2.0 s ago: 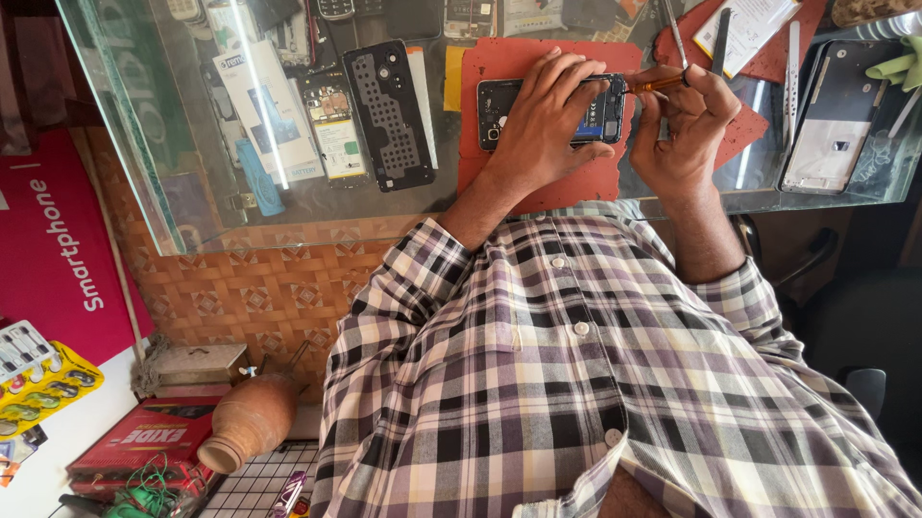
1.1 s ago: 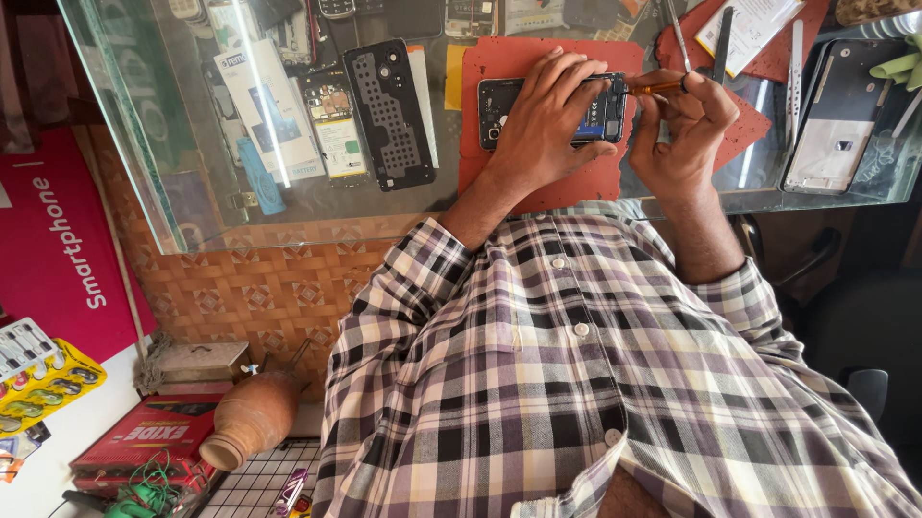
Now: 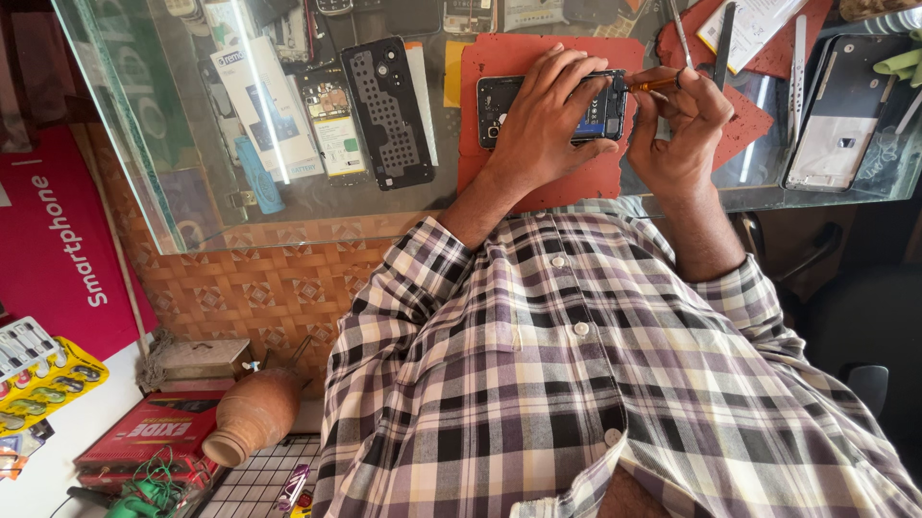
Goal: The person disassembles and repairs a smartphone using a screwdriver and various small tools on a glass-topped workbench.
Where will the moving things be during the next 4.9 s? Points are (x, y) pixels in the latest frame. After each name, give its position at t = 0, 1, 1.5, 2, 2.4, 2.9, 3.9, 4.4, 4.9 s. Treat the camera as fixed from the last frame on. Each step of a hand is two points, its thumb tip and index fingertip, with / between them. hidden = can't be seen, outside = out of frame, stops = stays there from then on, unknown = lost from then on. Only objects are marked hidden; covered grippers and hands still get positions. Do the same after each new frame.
orange-handled screwdriver: (654, 82) (657, 71) (652, 79) (661, 78) (684, 52) (794, 67) stops
left hand: (625, 155)/(601, 79) (618, 145)/(610, 78) (612, 142)/(609, 85) (601, 154)/(582, 56) (542, 166)/(542, 82) (541, 157)/(550, 102) (529, 143)/(504, 87) (534, 139)/(513, 83) (534, 138)/(512, 82)
right hand: (645, 94)/(682, 78) (636, 75)/(690, 54) (628, 78)/(674, 54) (633, 72)/(683, 53) (666, 63)/(712, 22) (790, 88)/(785, 76) unknown

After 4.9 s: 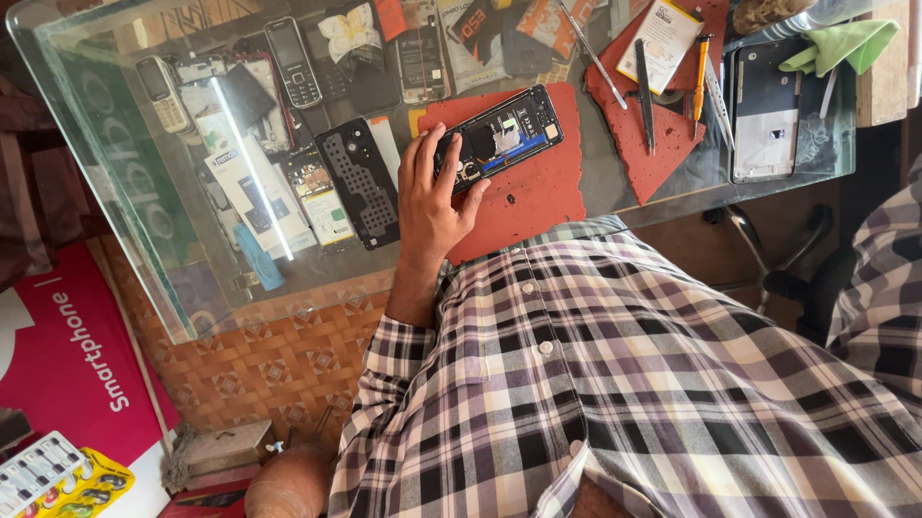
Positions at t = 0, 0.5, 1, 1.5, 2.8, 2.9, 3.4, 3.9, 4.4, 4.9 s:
black and white glue tube: hidden (571, 191) (506, 212) (498, 218) (526, 182) (526, 186) (519, 196) (515, 206) (521, 203) (593, 124)
small white tube cap: hidden hidden hidden hidden (496, 200) (495, 201) (487, 212) (486, 218) (492, 219) (374, 174)
left hand: (486, 181)/(456, 137) (509, 202)/(509, 157) (489, 193)/(514, 206) (490, 191)/(493, 209) (498, 207)/(493, 189) (498, 208)/(494, 194) (480, 215)/(478, 221) (478, 220)/(479, 232) (481, 223)/(481, 236) (377, 177)/(374, 204)

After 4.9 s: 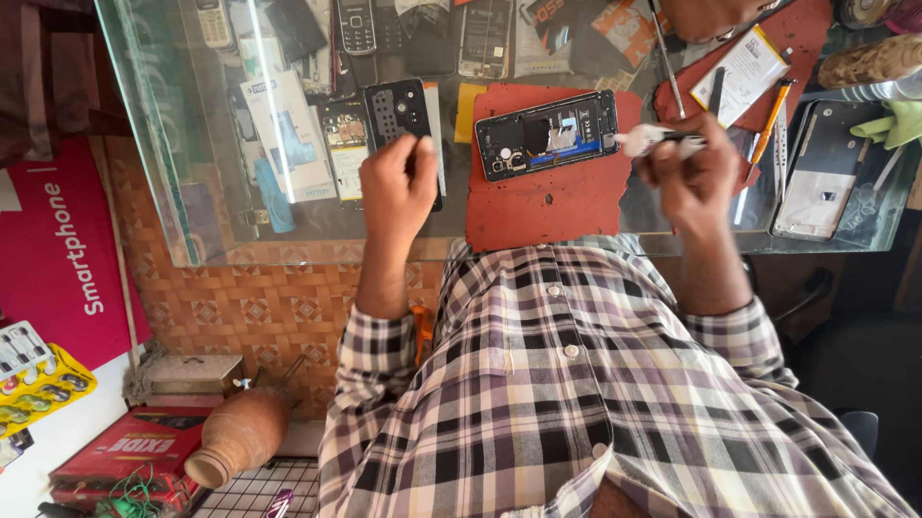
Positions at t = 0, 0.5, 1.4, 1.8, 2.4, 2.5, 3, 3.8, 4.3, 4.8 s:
black and white glue tube: (660, 141) (588, 151) (514, 124) (511, 131) (511, 156) (513, 162) (521, 174) (551, 174) (565, 170) (582, 171)
small white tube cap: (426, 141) (460, 122) hidden hidden hidden hidden hidden hidden hidden hidden
left hand: (429, 145)/(419, 171) (456, 121)/(446, 123) (471, 177)/(464, 157) (499, 178)/(434, 134) (498, 175)/(442, 133) (498, 176)/(445, 133) (500, 177)/(450, 131) (502, 177)/(454, 131) stops
right hand: (661, 143)/(662, 143) (592, 157)/(586, 140) (516, 121)/(524, 114) (514, 133)/(519, 122) (516, 155)/(517, 147) (518, 160)/(518, 151) (530, 177)/(527, 165) (563, 179)/(556, 166) (573, 169)/(574, 159) (589, 171)/(588, 161)

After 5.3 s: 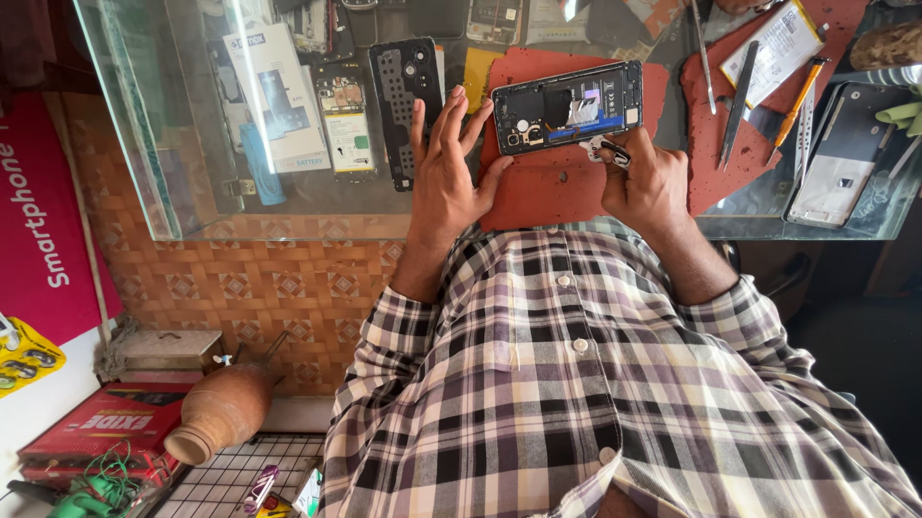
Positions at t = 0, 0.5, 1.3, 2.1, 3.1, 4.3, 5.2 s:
opened black smartphone: (568, 107) (568, 107) (568, 107) (568, 107) (568, 107) (578, 122) (583, 117)
black and white glue tube: (608, 151) (630, 146) (673, 143) (671, 78) (676, 127) (541, 99) (565, 92)
right hand: (608, 148)/(617, 145) (632, 145)/(639, 141) (673, 137)/(682, 142) (672, 78)/(685, 75) (677, 124)/(688, 127) (552, 104)/(550, 87) (578, 97)/(573, 83)

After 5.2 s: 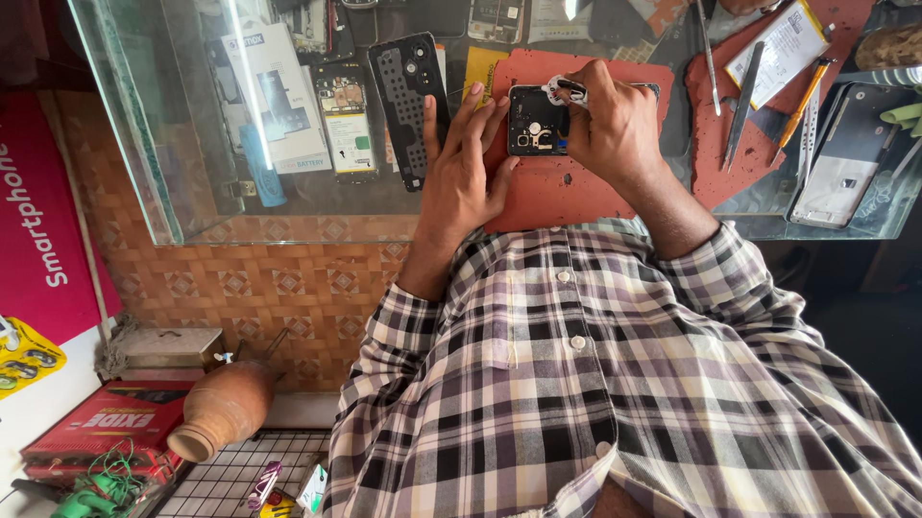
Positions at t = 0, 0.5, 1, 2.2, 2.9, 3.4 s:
black and white glue tube: (568, 91) (590, 92) (620, 93) (688, 100) (658, 125) (740, 117)
left hand: (516, 153)/(489, 101) (517, 153)/(491, 99) (516, 152)/(493, 101) (518, 151)/(496, 104) (503, 153)/(476, 110) (460, 109)/(417, 90)
right hand: (582, 96)/(576, 82) (604, 99)/(600, 86) (621, 92)/(630, 90) (690, 103)/(701, 103) (658, 140)/(675, 117) (745, 119)/(757, 100)

